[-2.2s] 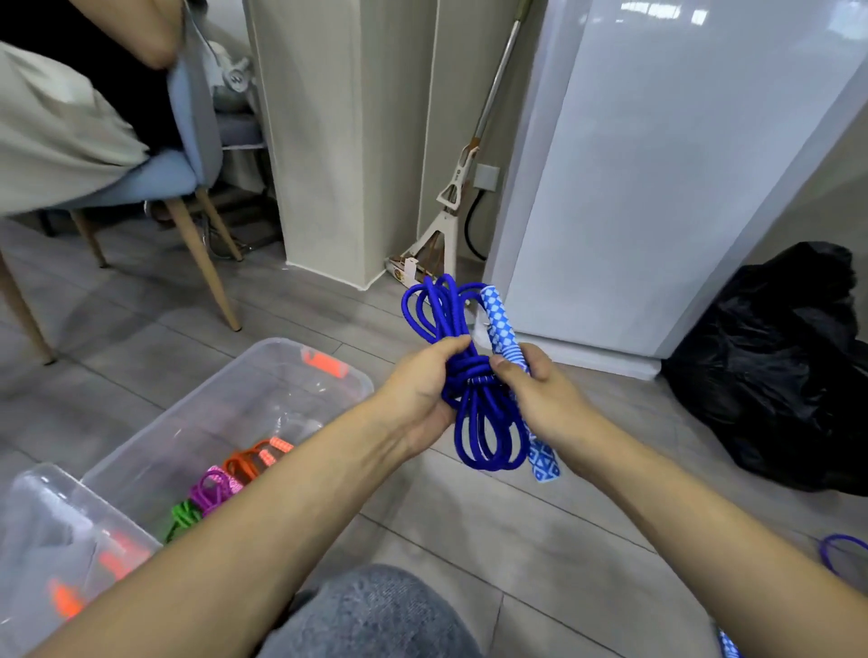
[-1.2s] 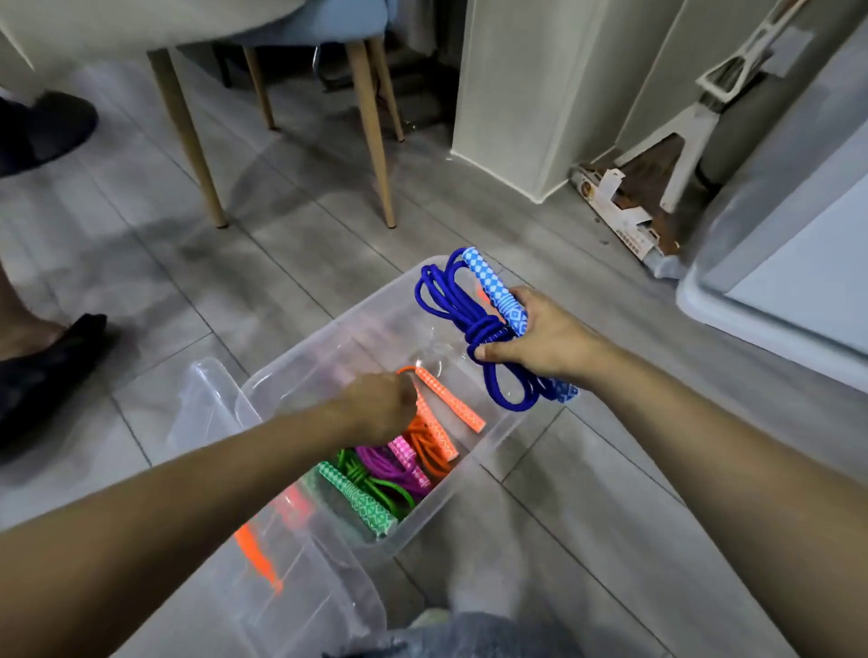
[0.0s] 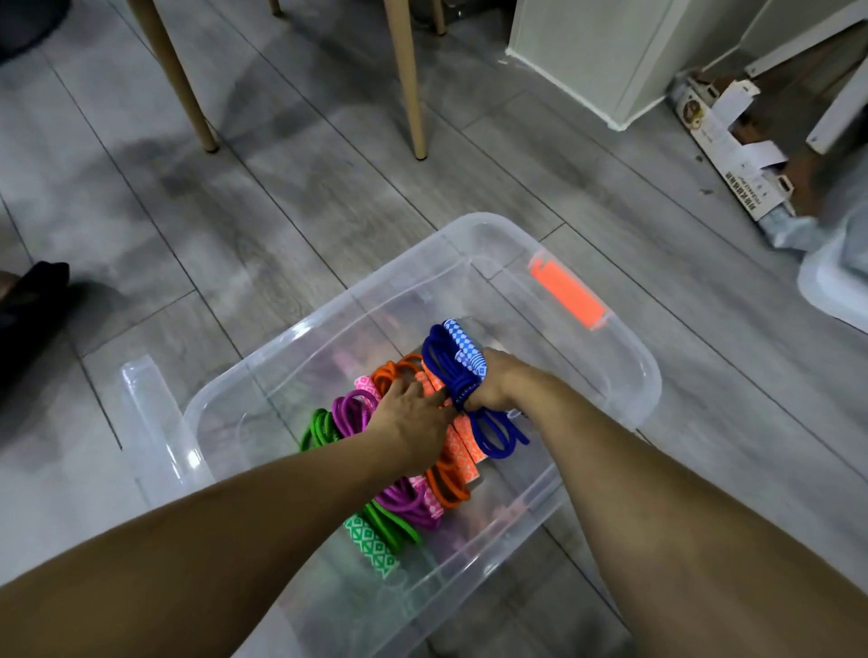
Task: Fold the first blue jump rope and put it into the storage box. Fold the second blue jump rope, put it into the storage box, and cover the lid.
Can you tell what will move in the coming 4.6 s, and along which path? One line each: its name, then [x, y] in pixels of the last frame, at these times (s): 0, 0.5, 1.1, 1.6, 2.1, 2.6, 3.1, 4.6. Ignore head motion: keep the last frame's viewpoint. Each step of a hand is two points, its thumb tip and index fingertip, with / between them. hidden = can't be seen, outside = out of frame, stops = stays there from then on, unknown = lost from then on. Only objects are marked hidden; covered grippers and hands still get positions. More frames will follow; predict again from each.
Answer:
blue jump rope with patterned handles: [465, 380] [486, 388] [483, 426] [491, 438] stops
left hand: [438, 424]/[445, 402] [490, 397]/[502, 369] [475, 422]/[484, 391] [498, 386]/[500, 357] [734, 422]/[743, 363] outside unknown
right hand: [462, 412]/[473, 377] [502, 362]/[501, 343] [568, 343]/[545, 273] [578, 340]/[587, 286] [843, 409]/outside outside unknown

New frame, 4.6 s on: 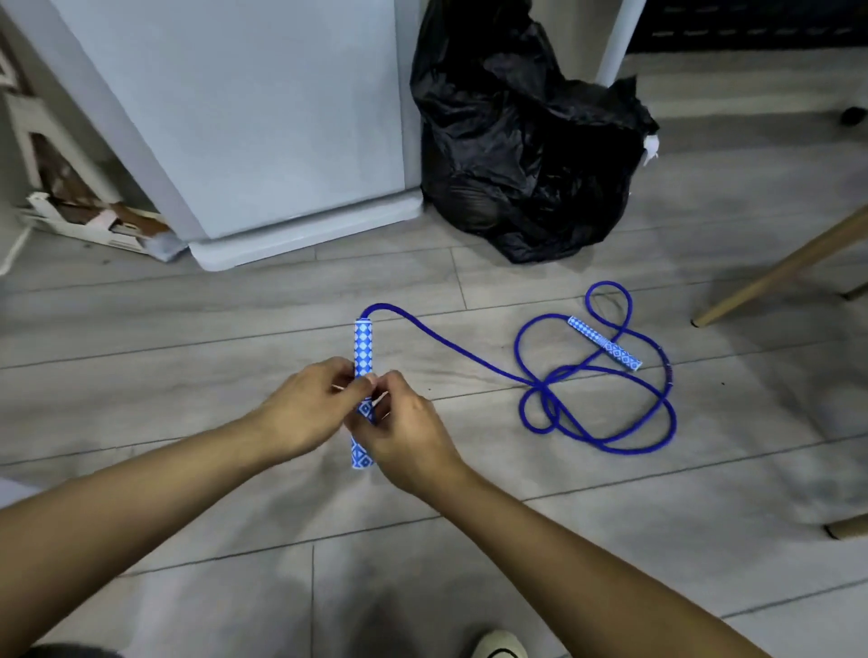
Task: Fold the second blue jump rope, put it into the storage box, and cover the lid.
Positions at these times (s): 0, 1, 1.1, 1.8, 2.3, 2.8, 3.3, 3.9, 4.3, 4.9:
blue jump rope with patterned handles: [542, 384] [365, 322] [360, 264] [281, 249] [105, 361] [92, 368] [148, 360] [113, 361] [21, 345] [96, 341]
left hand: [365, 370]/[364, 381] outside outside outside outside outside outside outside outside outside
right hand: [341, 414]/[360, 399] [23, 92]/[41, 165] outside [94, 251]/[103, 313] outside outside outside/[29, 338] outside [192, 298]/[228, 349] outside

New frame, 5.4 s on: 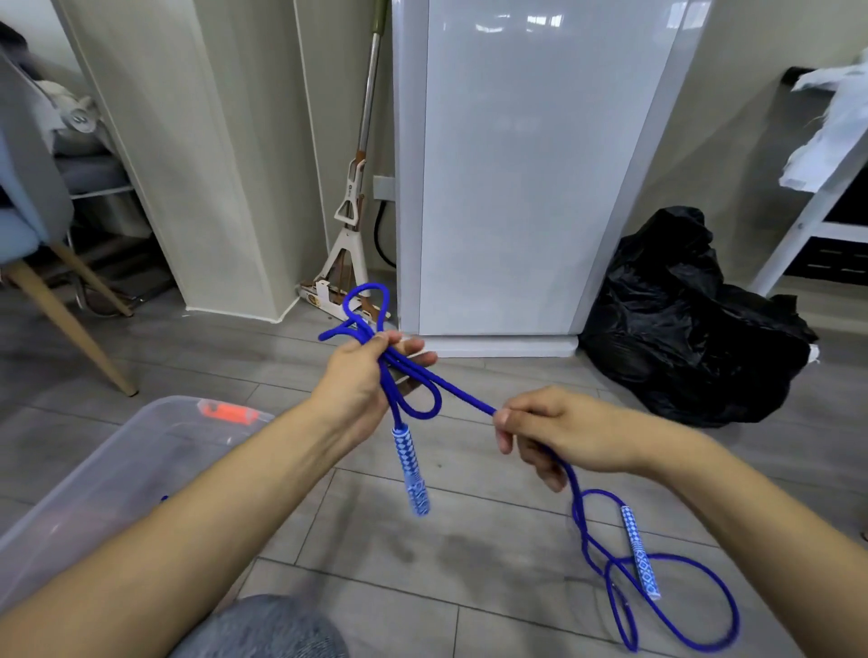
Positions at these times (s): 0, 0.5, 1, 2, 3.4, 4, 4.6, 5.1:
blue jump rope with patterned handles: [393, 366] [407, 369] [466, 367] [445, 365] [428, 368] [464, 387] [350, 352] [445, 371]
left hand: [381, 335]/[398, 337] [409, 338]/[427, 347] [474, 361]/[490, 378] [453, 357]/[468, 366] [443, 351]/[454, 359] [480, 375]/[480, 396] [356, 318]/[375, 336] [463, 348]/[470, 374]
right hand: [500, 414]/[514, 450] [533, 367]/[536, 396] [485, 371]/[496, 409] [539, 339]/[531, 371] [515, 378]/[521, 412] [500, 383]/[517, 421] [572, 484]/[560, 490] [502, 390]/[497, 410]

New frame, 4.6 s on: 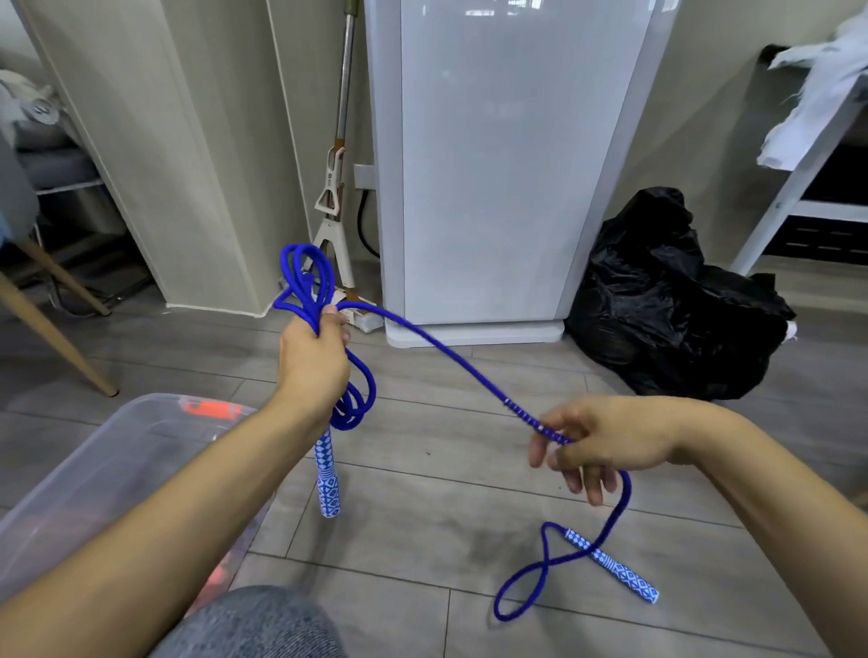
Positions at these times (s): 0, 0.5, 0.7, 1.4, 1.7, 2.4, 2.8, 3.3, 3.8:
blue jump rope with patterned handles: [325, 339] [422, 355] [372, 343] [433, 372] [418, 361] [358, 342] [435, 362] [345, 352] [436, 373]
left hand: [331, 305]/[353, 323] [440, 332]/[447, 358] [378, 308]/[392, 324] [451, 334]/[456, 360] [430, 328]/[439, 345] [380, 312]/[392, 330] [457, 346]/[467, 362] [352, 311]/[361, 319] [457, 335]/[472, 358]
right hand: [553, 464]/[541, 469] [481, 372]/[476, 393] [528, 374]/[537, 406] [452, 357]/[460, 389] [448, 367]/[464, 406] [524, 357]/[533, 394] [484, 354]/[492, 391] [567, 350]/[567, 380] [488, 341]/[482, 372]

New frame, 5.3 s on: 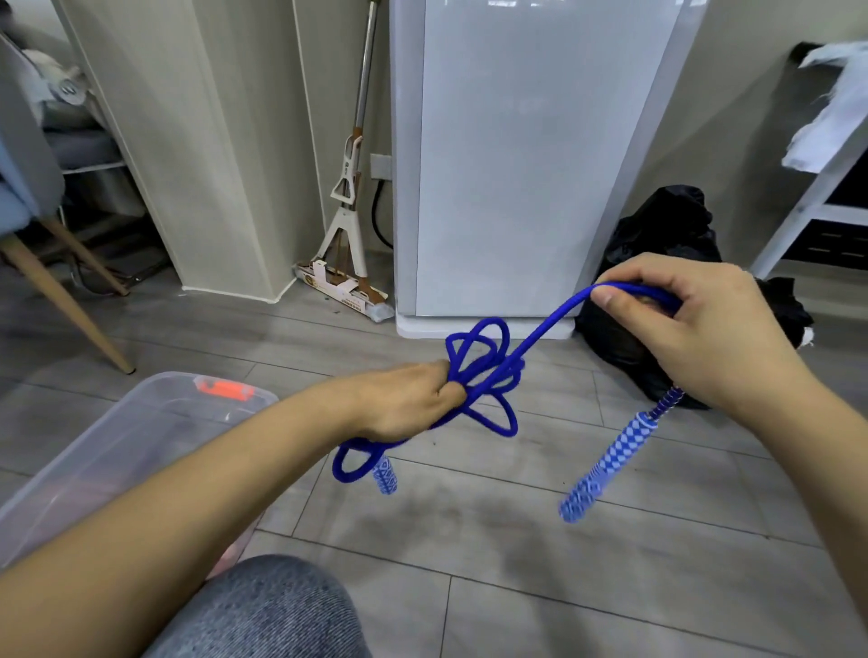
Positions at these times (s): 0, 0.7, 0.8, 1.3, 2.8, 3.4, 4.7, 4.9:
blue jump rope with patterned handles: [458, 387] [513, 380] [467, 350] [494, 403] [430, 324] [462, 363] [407, 361] [418, 362]
left hand: [465, 385]/[446, 406] [529, 389]/[512, 399] [488, 345]/[468, 360] [496, 406]/[485, 406] [433, 344]/[425, 307] [452, 369]/[462, 342] [425, 350]/[420, 347] [431, 353]/[428, 343]
right hand: [603, 291]/[599, 298] [522, 390]/[517, 393] [522, 399]/[515, 411] [496, 388]/[488, 344] [521, 384]/[514, 382] [498, 388]/[499, 387] [529, 393]/[497, 371] [522, 376]/[494, 354]

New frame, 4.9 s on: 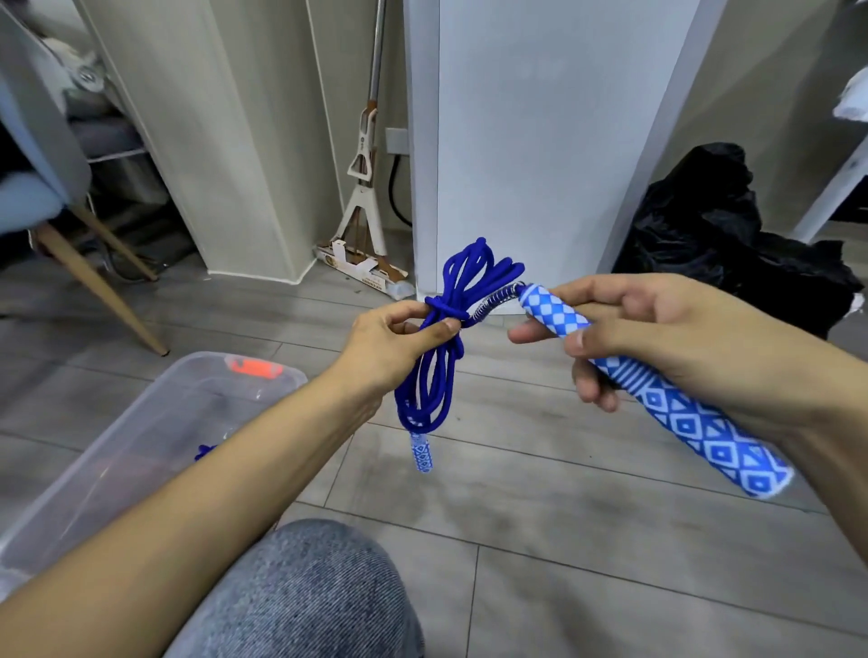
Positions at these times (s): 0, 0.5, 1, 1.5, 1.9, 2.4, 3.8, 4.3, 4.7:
blue jump rope with patterned handles: [445, 332] [467, 342] [483, 337] [484, 325] [458, 321] [433, 302] [474, 310] [490, 324] [488, 383]
left hand: [457, 324]/[453, 314] [485, 327]/[473, 322] [497, 326]/[487, 322] [496, 311]/[484, 307] [462, 287]/[451, 293] [428, 279]/[431, 284] [462, 278]/[472, 287] [464, 329]/[441, 351] [528, 371]/[535, 361]
right hand: [556, 341]/[525, 320] [525, 301]/[504, 303] [529, 295]/[531, 297] [515, 317]/[531, 300] [479, 355]/[468, 355] [489, 359]/[487, 327] [468, 355]/[458, 390] [519, 321]/[503, 350] [546, 313]/[529, 358]

